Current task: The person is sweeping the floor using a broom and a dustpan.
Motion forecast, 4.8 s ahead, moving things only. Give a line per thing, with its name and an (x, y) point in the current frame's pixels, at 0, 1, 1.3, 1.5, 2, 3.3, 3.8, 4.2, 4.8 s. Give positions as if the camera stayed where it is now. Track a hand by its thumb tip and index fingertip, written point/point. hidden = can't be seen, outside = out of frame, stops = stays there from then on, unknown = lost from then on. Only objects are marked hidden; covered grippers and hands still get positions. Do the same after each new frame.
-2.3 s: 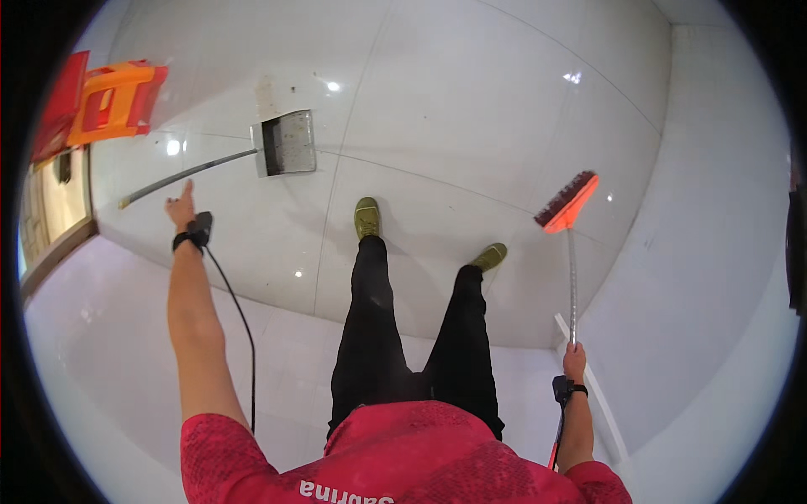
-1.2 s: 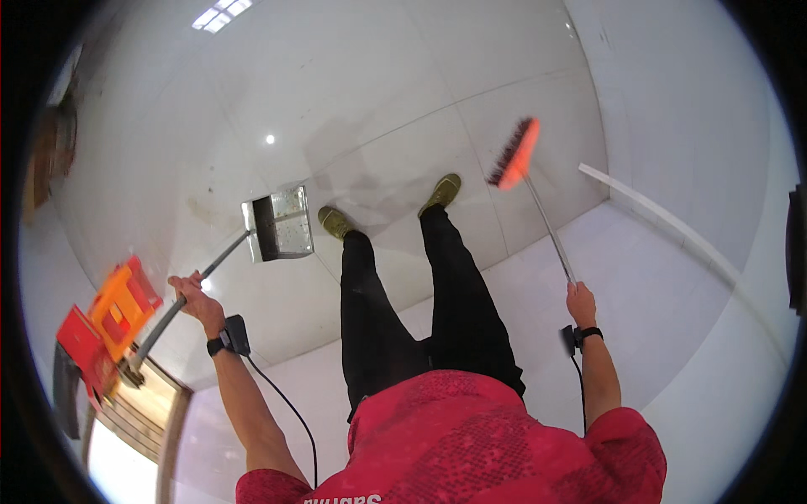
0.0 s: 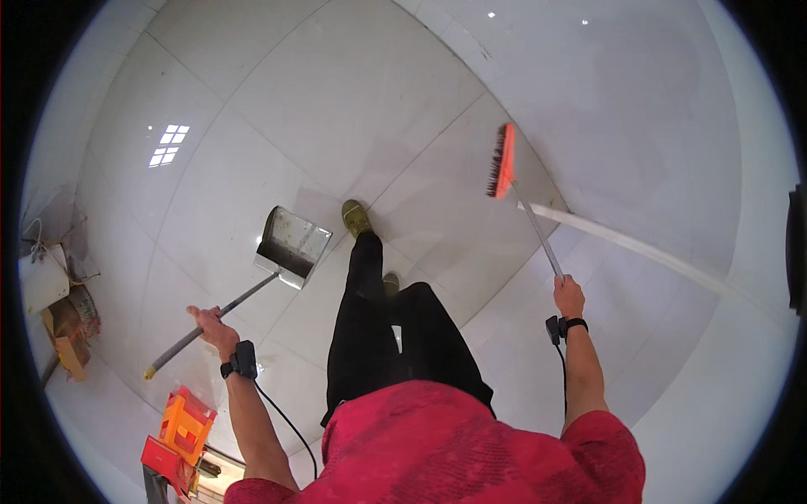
orange broom with metal handle: (507, 166) (427, 134) (382, 142) (334, 172) (309, 172) (301, 168) (373, 124) (353, 63) (251, 142)
long-handled metal dustpan: (291, 247) (271, 249) (268, 251) (267, 251) (256, 253) (261, 255) (257, 237) (260, 226) (258, 230)
left hand: (187, 311)/(206, 321) (203, 305)/(222, 313) (211, 306)/(230, 311) (217, 303)/(235, 309) (220, 296)/(240, 303) (246, 289)/(252, 295) (249, 282)/(256, 296) (252, 274)/(259, 288) (250, 279)/(261, 287)
right hand: (559, 279)/(564, 283) (522, 216)/(527, 211) (466, 202)/(473, 200) (434, 222)/(442, 217) (393, 211)/(400, 206) (409, 210)/(414, 196) (443, 160)/(451, 156) (426, 84)/(432, 77) (346, 104)/(348, 97)

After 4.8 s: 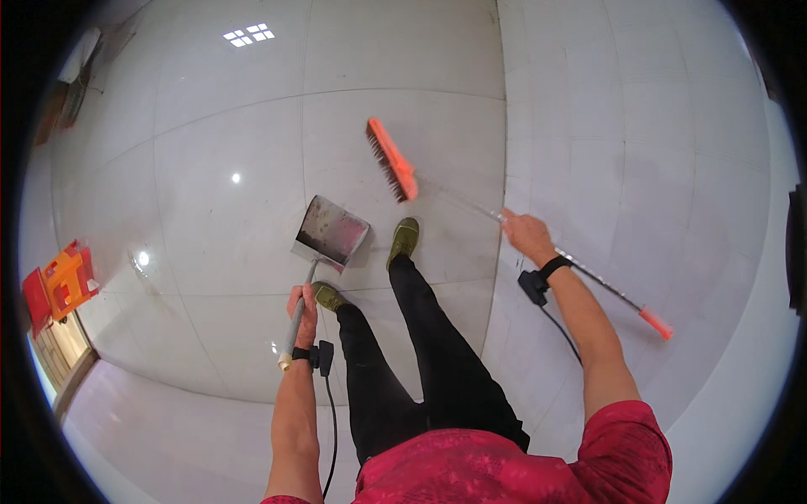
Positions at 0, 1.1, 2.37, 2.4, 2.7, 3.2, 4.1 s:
orange broom with metal handle: (397, 163) (335, 197) (345, 201) (342, 208) (363, 206) (518, 210) (350, 126)
long-handled metal dustpan: (330, 234) (312, 242) (326, 233) (326, 232) (330, 235) (331, 216) (319, 218)
left hand: (306, 286)/(309, 297) (312, 288)/(316, 292) (312, 284)/(316, 296) (312, 283)/(316, 295) (310, 282)/(316, 294) (298, 286)/(307, 296) (298, 305)/(311, 307)
right hand: (506, 225)/(508, 218) (433, 232)/(433, 221) (457, 222)/(459, 212) (453, 226)/(455, 215) (482, 247)/(481, 236) (553, 273)/(557, 271) (436, 158)/(440, 155)

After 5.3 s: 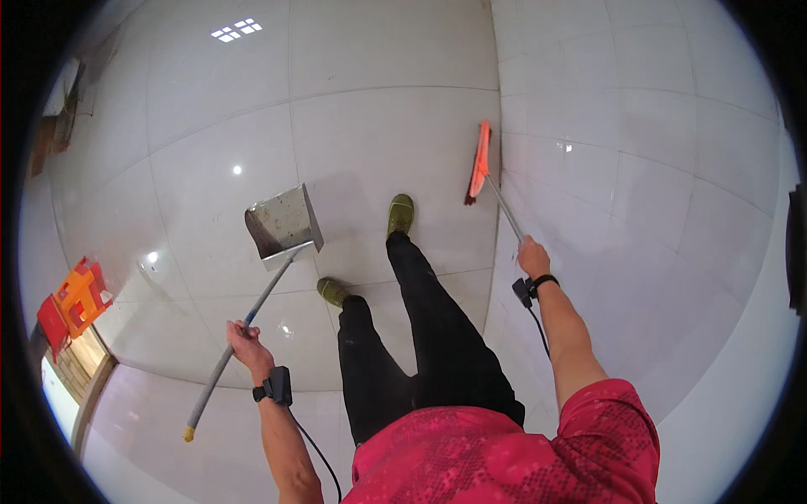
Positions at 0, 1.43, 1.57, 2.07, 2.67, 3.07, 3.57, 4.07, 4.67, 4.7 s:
orange broom with metal handle: (480, 165) (346, 121) (367, 113) (504, 139) (422, 89) (327, 97) (198, 149) (397, 6) (393, 73) (387, 74)
long-handled metal dustpan: (284, 227) (281, 234) (278, 235) (276, 231) (270, 228) (251, 230) (239, 245) (251, 240) (247, 191) (248, 185)
left hand: (228, 323)/(239, 329) (230, 315)/(240, 320) (231, 316)/(241, 322) (237, 314)/(248, 321) (241, 330)/(253, 335) (248, 333)/(259, 337) (243, 339)/(253, 343) (246, 333)/(256, 340) (210, 318)/(222, 325) (208, 315)/(220, 322)
right hand: (520, 246)/(526, 246) (456, 192)/(456, 187) (479, 199)/(479, 191) (538, 209)/(542, 210) (504, 140)/(511, 143) (429, 100)/(436, 97) (296, 108)/(302, 105) (499, 66)/(504, 65) (491, 104)/(496, 106) (490, 103)/(495, 104)

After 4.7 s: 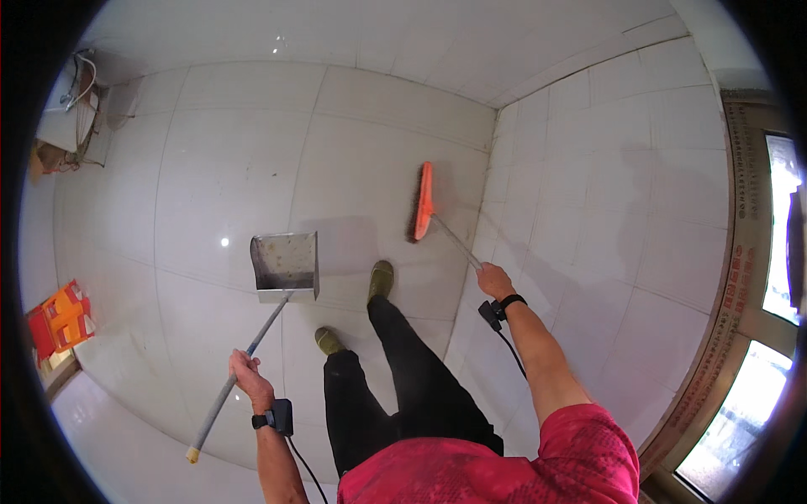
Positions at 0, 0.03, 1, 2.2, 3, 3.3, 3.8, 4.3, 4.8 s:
orange broom with metal handle: (425, 204) (420, 202) (632, 75) (518, 86) (438, 81) (429, 109) (445, 151) (449, 128) (334, 119)
long-handled metal dustpan: (285, 266) (288, 263) (258, 281) (258, 228) (252, 224) (245, 234) (249, 218) (243, 220) (242, 219)
left hand: (232, 351)/(242, 360) (232, 349)/(241, 358) (212, 302)/(220, 313) (204, 296)/(212, 310) (206, 295)/(212, 310) (207, 296)/(215, 312) (209, 294)/(217, 308) (209, 297)/(216, 310) (211, 305)/(219, 316)
right hand: (479, 270)/(483, 269) (479, 269)/(483, 268) (567, 252)/(578, 242) (505, 233)/(515, 227) (487, 183)/(483, 196) (494, 197)/(498, 205) (495, 214)/(501, 218) (509, 186)/(514, 191) (414, 154)/(420, 150)

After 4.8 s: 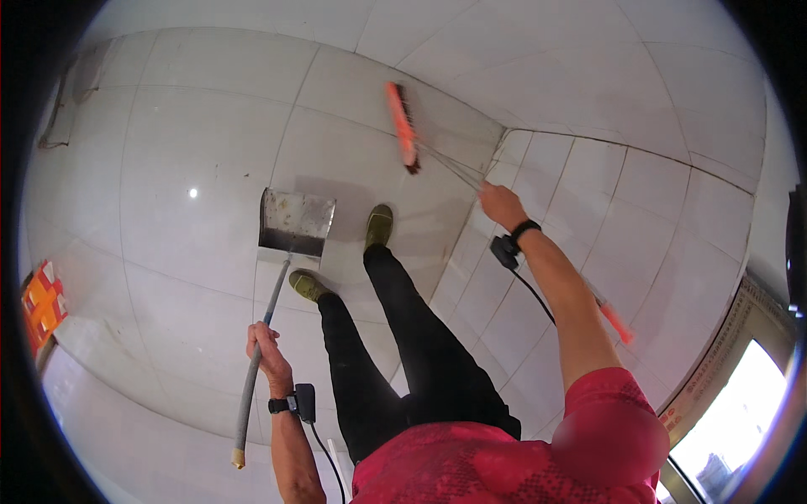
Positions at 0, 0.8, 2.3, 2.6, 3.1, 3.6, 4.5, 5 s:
orange broom with metal handle: (403, 129) (501, 144) (481, 150) (501, 159) (418, 111) (322, 97) (472, 219) (353, 127)
long-handled metal dustpan: (296, 228) (282, 239) (286, 235) (292, 224) (295, 220) (286, 220) (292, 226) (278, 223)
left hand: (258, 326)/(268, 339) (253, 320)/(264, 336) (253, 323)/(264, 339) (251, 324)/(263, 340) (253, 324)/(266, 339) (251, 325)/(262, 337) (242, 326)/(253, 337) (251, 332)/(263, 344)
right hand: (479, 197)/(482, 193) (546, 248)/(545, 251) (546, 235)/(549, 234) (540, 222)/(544, 228) (487, 173)/(496, 176) (416, 126)/(423, 128) (498, 278)/(501, 284) (438, 180)/(445, 182)

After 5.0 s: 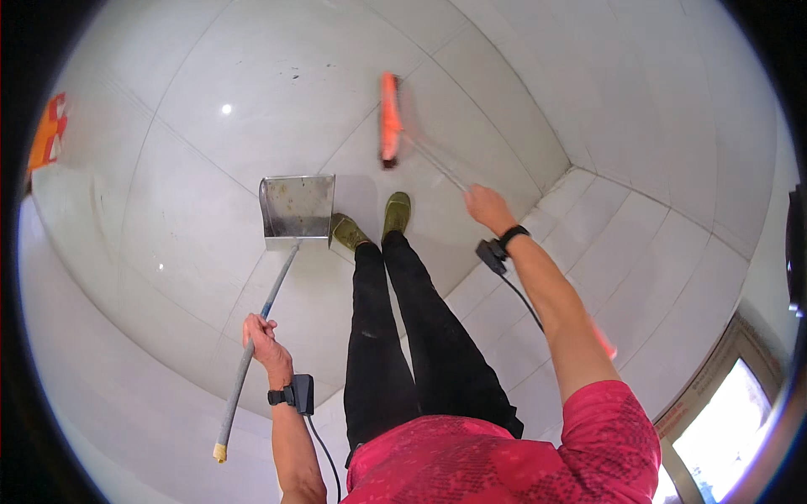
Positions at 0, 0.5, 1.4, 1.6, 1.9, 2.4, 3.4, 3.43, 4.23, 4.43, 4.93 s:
orange broom with metal handle: (391, 122) (357, 48) (408, 42) (352, 60) (456, 74) (325, 113) (326, 112) (321, 114) (321, 83) (294, 93) outside
long-handled metal dustpan: (298, 212) (274, 225) (280, 188) (272, 202) (261, 218) (262, 226) (272, 217) (273, 216) (256, 224) stops
left hand: (254, 315)/(263, 328) (260, 311)/(271, 321) (251, 317)/(266, 329) (251, 317)/(265, 329) (255, 311)/(269, 323) (258, 311)/(271, 320) (254, 315)/(268, 324) (254, 316)/(268, 323) (257, 316)/(273, 323) (257, 310)/(272, 316) (258, 308)/(275, 315)
right hand: (468, 194)/(475, 196) (496, 143)/(507, 144) (486, 115)/(493, 121) (478, 126)/(486, 132) (548, 160)/(552, 165) (448, 147)/(462, 149) (461, 144)/(461, 137) (455, 143)/(454, 136) (435, 113)/(443, 110) (423, 109)/(430, 103) (519, 70)/(520, 59)

